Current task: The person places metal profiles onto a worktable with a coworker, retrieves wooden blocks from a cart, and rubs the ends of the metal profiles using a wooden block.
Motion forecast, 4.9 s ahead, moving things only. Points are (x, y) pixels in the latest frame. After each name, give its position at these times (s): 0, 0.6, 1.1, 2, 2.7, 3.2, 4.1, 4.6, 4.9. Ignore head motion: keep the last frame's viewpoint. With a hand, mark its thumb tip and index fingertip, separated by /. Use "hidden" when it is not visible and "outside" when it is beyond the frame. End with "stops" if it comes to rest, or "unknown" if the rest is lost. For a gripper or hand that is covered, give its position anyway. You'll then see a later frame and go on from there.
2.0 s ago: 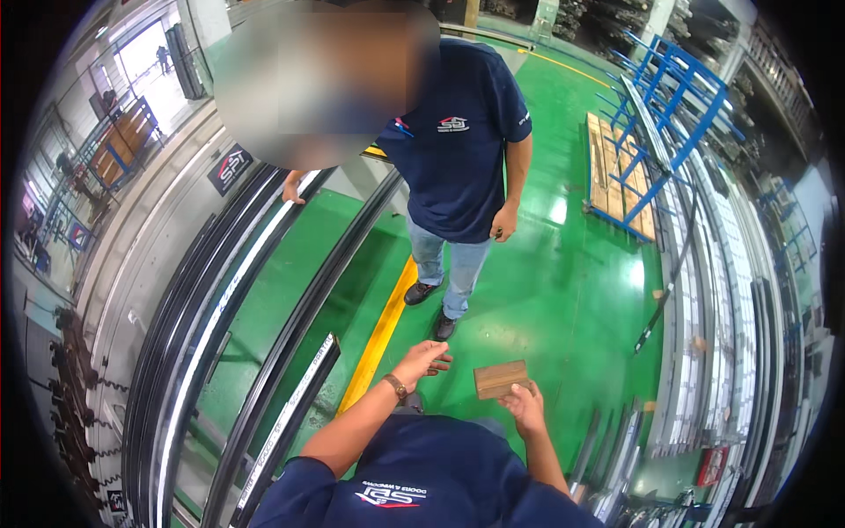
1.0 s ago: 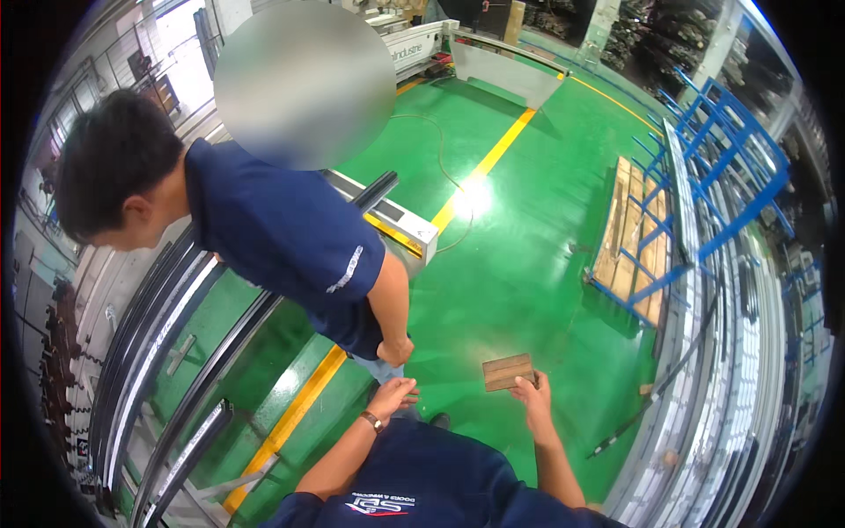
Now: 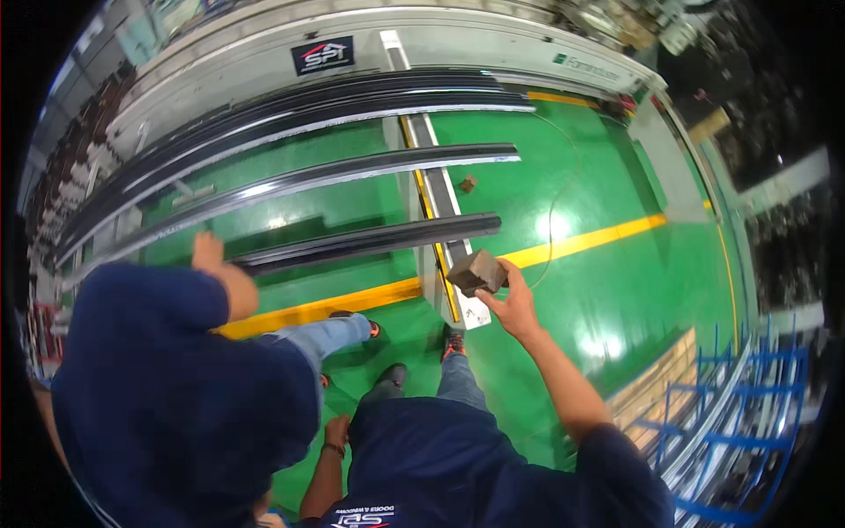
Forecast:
brown wooden block: (477, 273) (457, 233) (438, 227) (382, 241) (347, 247) (306, 258) (229, 252) (207, 252) (212, 268)
long black grooved metal profile: (317, 252) (330, 237) (332, 245) (289, 265) (247, 284) (224, 285) (210, 289) (198, 288) (189, 292)
left hand: (330, 408)/(332, 414) (351, 251)/(354, 255) (351, 248)/(356, 256) (309, 255)/(307, 265) (301, 254)/(300, 266) (264, 256)/(265, 269) (283, 250)/(288, 261) (282, 251)/(287, 262) (279, 256)/(285, 262)
right hand: (483, 297)/(502, 265) (478, 248)/(466, 216) (460, 242)/(441, 218) (400, 251)/(384, 226) (365, 254)/(341, 235) (324, 263)/(301, 248) (244, 259)/(226, 234) (222, 262)/(202, 247) (221, 264)/(202, 251)

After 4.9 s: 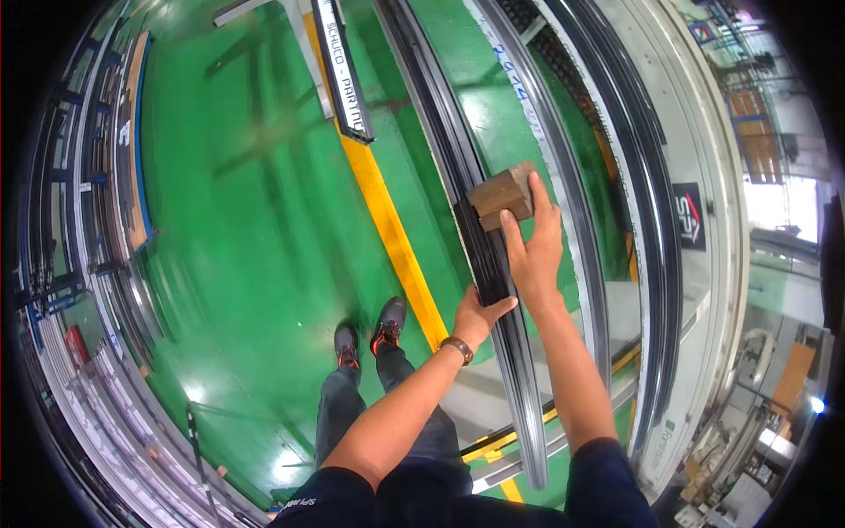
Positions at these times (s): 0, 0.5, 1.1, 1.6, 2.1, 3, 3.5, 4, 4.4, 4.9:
brown wooden block: (503, 197) (503, 104) (444, 52) (425, 2) outside outside outside outside outside outside
long black grooved metal profile: (456, 165) (447, 140) (439, 115) (424, 63) (408, 28) outside outside outside stops
left hand: (519, 298)/(503, 288) (479, 187)/(466, 187) (491, 190)/(472, 200) (452, 85)/(439, 102) (439, 69)/(425, 87) outside/(390, 8) outside/(403, 19) outside outside outside
right hand: (513, 218)/(539, 179) (505, 134)/(548, 91) (452, 69)/(474, 35) (429, 11)/outside outside outside outside outside outside outside

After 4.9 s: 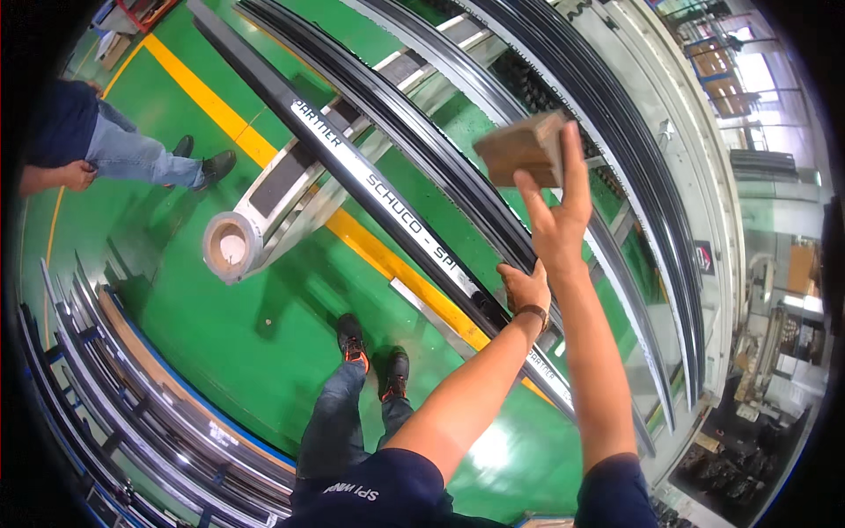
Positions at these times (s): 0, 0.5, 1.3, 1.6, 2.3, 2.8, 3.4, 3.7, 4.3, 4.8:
brown wooden block: (523, 150) (432, 127) (387, 28) (351, 14) outside outside outside (248, 6) (262, 1) (257, 2)
long black grooved metal profile: (491, 222) (453, 195) (390, 122) (380, 114) (346, 79) (348, 77) (365, 95) (289, 51) stops
left hand: (543, 261)/(516, 269) (531, 251)/(523, 249) (442, 154)/(419, 170) (444, 150)/(422, 170) (445, 137)/(420, 170) (449, 138)/(427, 170) (451, 148)/(420, 176) (418, 134)/(428, 139) (112, 204)/(126, 201) (137, 83)/(153, 87)
right hand: (519, 178)/(564, 129) (434, 151)/(456, 96) (396, 60)/(417, 5) (368, 32)/outside outside outside outside (269, 9)/outside (266, 12)/outside (256, 21)/outside

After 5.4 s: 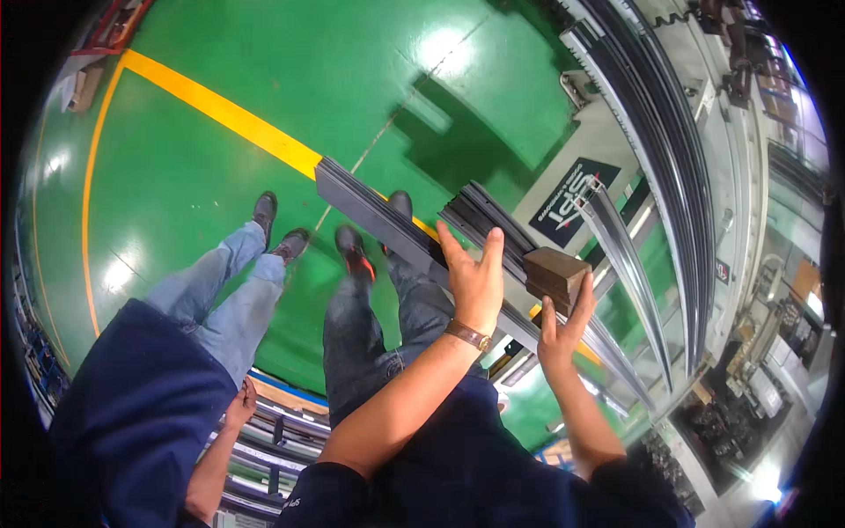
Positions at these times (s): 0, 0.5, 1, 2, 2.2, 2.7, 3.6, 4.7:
brown wooden block: (556, 277) (558, 279) (561, 276) (546, 293) (544, 296) (545, 296) (548, 311) (458, 508)
long black grooved metal profile: (518, 251) (515, 259) (505, 257) (501, 255) (504, 253) (556, 270) (579, 310) (608, 215)
left hand: (492, 230)/(440, 224) (484, 216)/(468, 220) (483, 212)/(461, 222) (475, 212)/(460, 212) (473, 207)/(466, 204) (458, 204)/(446, 167) (427, 189)/(422, 151) (476, 435)/(499, 431)
right hand: (547, 301)/(588, 274) (547, 301)/(593, 281) (552, 296)/(598, 276) (533, 317)/(579, 297) (533, 319)/(580, 302) (531, 318)/(578, 304) (529, 330)/(570, 316) (451, 513)/(465, 508)

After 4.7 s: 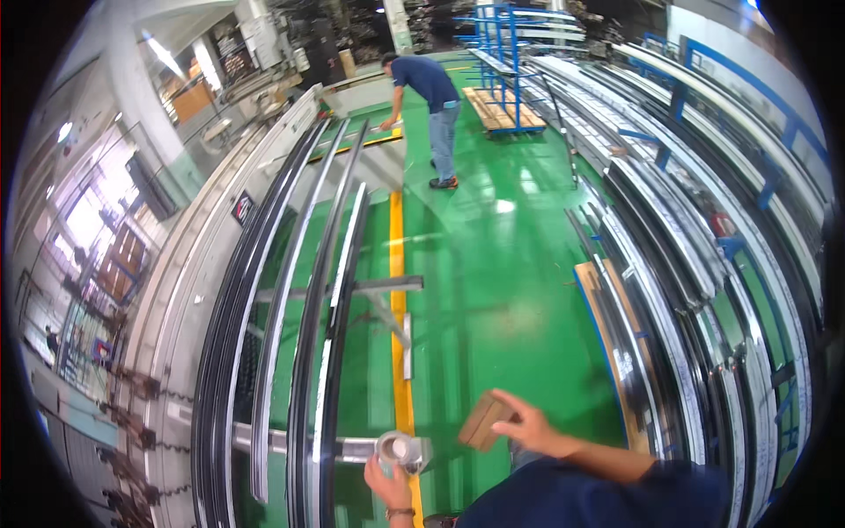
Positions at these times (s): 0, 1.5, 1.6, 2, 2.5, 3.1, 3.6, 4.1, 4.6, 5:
brown wooden block: (486, 421) (558, 240) (542, 217) (465, 148) (447, 139) (397, 117) (385, 118) (382, 119) (376, 115) (371, 115)
long black grooved metal profile: (314, 304) (314, 304) (314, 304) (314, 304) (314, 304) (314, 304) (364, 134) (367, 137) stops
left hand: (398, 465)/(377, 456) (455, 201)/(448, 203) (447, 186)/(441, 189) (411, 165)/(405, 169) (385, 132)/(379, 133) (372, 131)/(365, 135) (364, 134)/(356, 139) stops
right hand: (495, 426)/(495, 393) (556, 246)/(555, 235) (537, 210)/(541, 211) (466, 142)/(472, 144) (448, 134)/(453, 138) (397, 112)/(399, 117) (385, 114)/(389, 119) (382, 115)/(386, 120) (378, 112)/(380, 114) (372, 113)/(373, 115)

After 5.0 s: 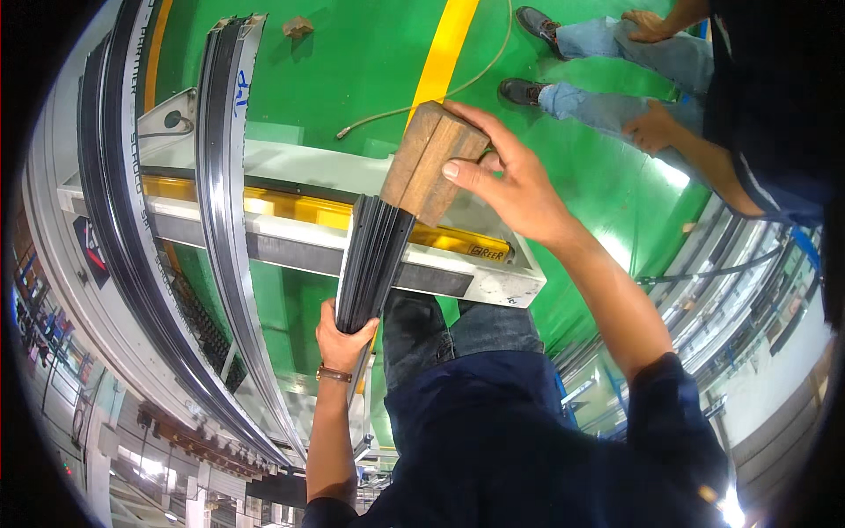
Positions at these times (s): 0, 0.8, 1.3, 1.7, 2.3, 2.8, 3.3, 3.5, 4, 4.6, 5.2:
brown wooden block: (433, 161) (472, 88) (440, 104) (443, 95) (409, 150) (524, 176) (579, 276) (574, 292) (439, 341) (396, 278) (401, 263)
long black grooved metal profile: (368, 277) (369, 276) (367, 276) (368, 276) (363, 279) (364, 275) (360, 268) (356, 268) (350, 279) (344, 279) (345, 321)
left hand: (375, 320)/(343, 302) (375, 320)/(343, 302) (371, 320)/(341, 302) (373, 319)/(344, 301) (368, 321)/(339, 303) (372, 319)/(342, 301) (370, 304)/(336, 285) (366, 296)/(325, 285) (353, 285)/(328, 284) (345, 292)/(319, 292) (320, 364)/(323, 359)
right hand: (445, 168)/(450, 111) (493, 92)/(508, 50) (449, 120)/(457, 73) (465, 96)/(479, 51) (423, 151)/(432, 98) (535, 176)/(546, 146) (589, 268)/(592, 265) (583, 289)/(593, 277) (445, 346)/(455, 352) (410, 284)/(388, 287) (412, 276)/(398, 266)

